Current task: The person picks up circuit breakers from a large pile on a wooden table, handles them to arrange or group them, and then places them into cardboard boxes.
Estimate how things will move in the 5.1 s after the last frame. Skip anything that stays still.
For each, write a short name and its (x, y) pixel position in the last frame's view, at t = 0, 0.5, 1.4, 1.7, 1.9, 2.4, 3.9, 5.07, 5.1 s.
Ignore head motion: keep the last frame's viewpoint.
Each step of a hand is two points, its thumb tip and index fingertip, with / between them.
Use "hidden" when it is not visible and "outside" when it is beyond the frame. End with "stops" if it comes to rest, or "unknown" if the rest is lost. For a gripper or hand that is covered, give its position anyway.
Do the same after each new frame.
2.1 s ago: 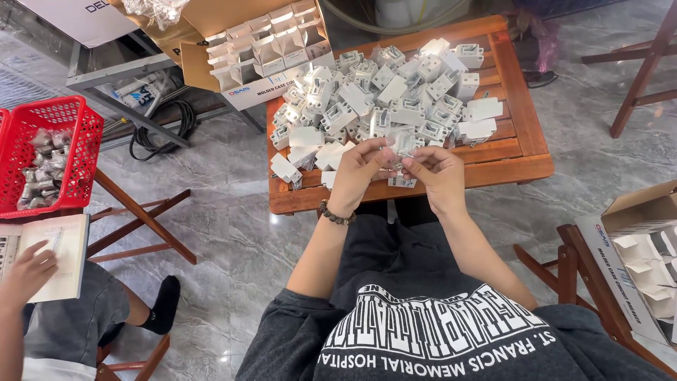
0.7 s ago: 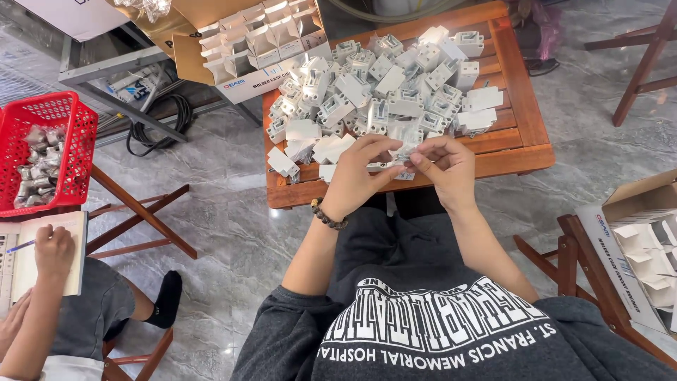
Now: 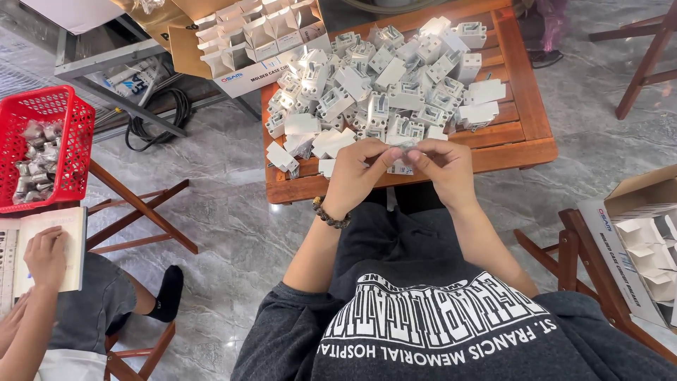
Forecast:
small clear plastic bag of screws: (403, 157) (403, 163) (406, 166) (404, 155) (405, 154) (407, 157) (419, 154) hidden hidden
left hand: (396, 149)/(401, 153) (400, 151)/(400, 139) (394, 159)/(400, 157) (397, 153)/(398, 137) (398, 152)/(400, 143) (396, 153)/(405, 150) (408, 155)/(413, 152) (381, 149)/(385, 137) (379, 147)/(381, 134)
right hand: (407, 152)/(407, 147) (409, 151)/(409, 158) (417, 152)/(411, 154) (409, 154)/(410, 148) (407, 156)/(408, 145) (417, 155)/(412, 147) (422, 154)/(432, 145) (424, 153)/(423, 150) (424, 153)/(423, 149)

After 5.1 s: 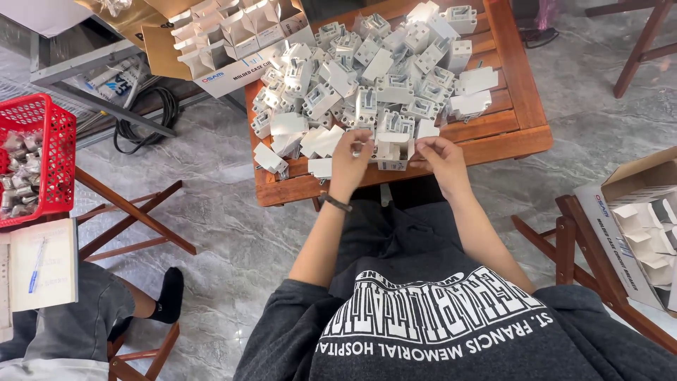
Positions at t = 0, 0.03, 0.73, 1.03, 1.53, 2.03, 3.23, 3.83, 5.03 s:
small white cardboard box: (392, 158) (392, 158) (393, 158) (395, 156) (397, 156) (395, 169) (285, 10) (298, 26) hidden
left hand: (371, 146)/(374, 133) (369, 143)/(370, 130) (382, 159)/(392, 145) (382, 158)/(391, 147) (390, 166)/(397, 155) (387, 173)/(394, 155) (274, 18)/outside (296, 33)/(295, 22) (377, 131)/(355, 119)
right hand: (416, 148)/(415, 144) (416, 147)/(414, 144) (405, 153)/(402, 142) (406, 160)/(402, 146) (402, 163)/(401, 157) (405, 176)/(410, 164) (404, 184)/(403, 180) stops

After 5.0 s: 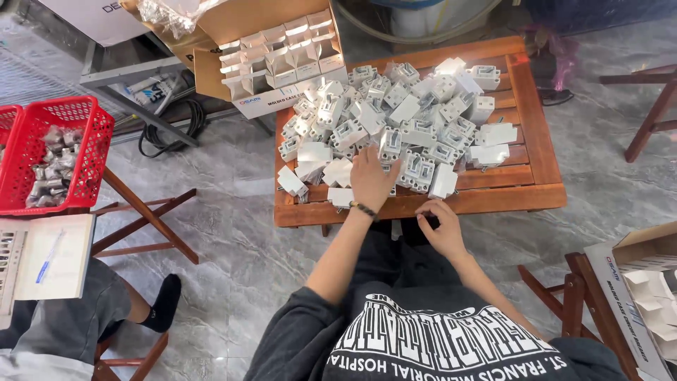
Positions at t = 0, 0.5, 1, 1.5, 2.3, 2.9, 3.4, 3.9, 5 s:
white circuit breaker: (390, 144) (383, 145) (405, 184) (412, 184) (413, 182) (418, 180) (414, 178) (403, 180) (415, 201)
left hand: (398, 163)/(378, 149) (389, 158)/(371, 148) (394, 186)/(398, 159) (408, 216)/(411, 146) (413, 177)/(418, 157) (426, 204)/(425, 174) (422, 208)/(399, 139) (401, 170)/(398, 150) (397, 206)/(404, 164)
right hand: (419, 214)/(415, 213) (420, 208)/(416, 205) (442, 161)/(394, 187) (435, 164)/(396, 178) (438, 166)/(418, 181) (439, 157)/(408, 175) (434, 160)/(408, 180) (421, 166)/(404, 175) (434, 167)/(403, 185)

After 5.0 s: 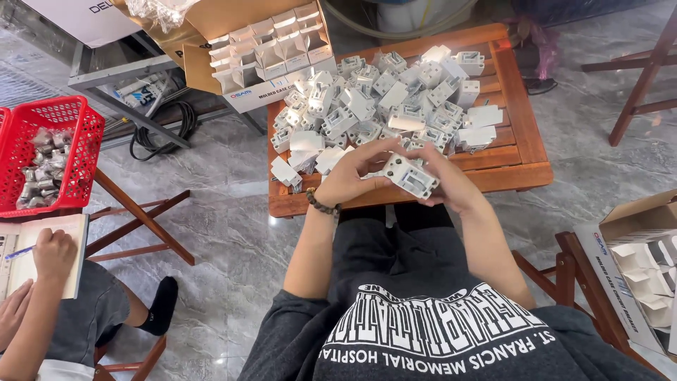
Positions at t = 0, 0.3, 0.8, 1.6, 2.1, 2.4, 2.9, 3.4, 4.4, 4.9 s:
white circuit breaker: (410, 177) (409, 157) (411, 154) (414, 156) (411, 157) (408, 157) (408, 160) (405, 161) (409, 160) (399, 165)
left hand: (393, 181)/(398, 139) (395, 173)/(390, 143) (394, 170)/(386, 144) (403, 172)/(387, 140) (407, 169)/(398, 142) (407, 170)/(396, 146) (405, 171)/(395, 149) (405, 173)/(399, 149) (404, 174)/(390, 142) (406, 181)/(391, 152)
right hand: (428, 141)/(398, 163) (437, 166)/(419, 134) (417, 167)/(425, 127) (411, 159)/(422, 127) (423, 156)/(417, 134) (427, 155)/(417, 139) (424, 158)/(430, 143) (395, 173)/(419, 150) (434, 156)/(434, 146) (421, 160)/(411, 154)

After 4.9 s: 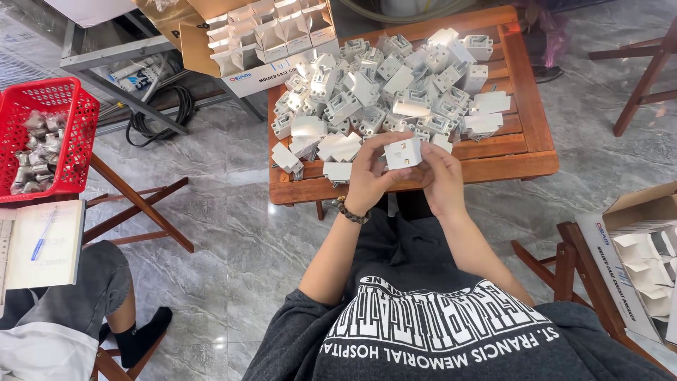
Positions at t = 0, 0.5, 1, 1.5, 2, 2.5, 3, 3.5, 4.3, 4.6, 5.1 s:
white circuit breaker: (403, 153) (403, 157) (399, 158) (399, 154) (407, 146) (409, 146) (411, 147) (413, 149) (408, 145) (404, 158) (391, 179)
left hand: (410, 169)/(395, 140) (412, 169)/(400, 142) (410, 165)/(403, 140) (406, 165)/(386, 127) (396, 164)/(384, 132) (393, 161)/(380, 133) (396, 160)/(385, 133) (400, 163)/(389, 140) (392, 160)/(383, 132) (390, 171)/(384, 143) (378, 189)/(374, 173)
right hand: (426, 148)/(416, 142) (427, 149)/(417, 143) (411, 159)/(411, 147) (421, 151)/(414, 150) (437, 145)/(427, 130) (429, 152)/(429, 135) (436, 147)/(425, 148) (445, 148)/(430, 162) (425, 147)/(427, 137) (417, 170)/(425, 144) (407, 188)/(407, 170)

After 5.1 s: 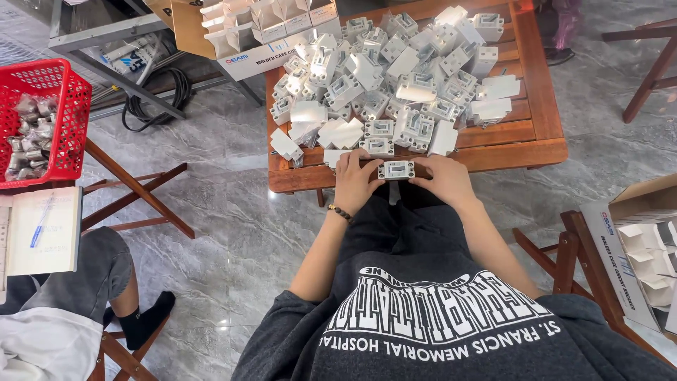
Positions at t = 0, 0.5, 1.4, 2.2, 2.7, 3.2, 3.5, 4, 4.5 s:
white circuit breaker: (396, 169) (396, 165) (396, 165) (396, 165) (397, 169) (391, 174) (401, 192) (403, 164) (394, 159)
small white cardboard box: hidden hidden (221, 5) (436, 170) (435, 164) (432, 166) (414, 163) (413, 180) (407, 177)
left hand: (381, 180)/(378, 164) (348, 128)/(338, 114) (246, 17)/(245, 26) (423, 189)/(419, 175) (390, 181)/(386, 158) (390, 185)/(381, 169) (400, 198)/(396, 172) (404, 175)/(404, 148) (400, 168)/(396, 143)
right hand: (412, 180)/(412, 160) (417, 170)/(423, 152) (431, 158)/(430, 155) (432, 190)/(442, 162) (437, 177)/(448, 155) (434, 166)/(442, 153) (420, 165)/(425, 154) (422, 167)/(427, 150) (421, 162)/(416, 151)

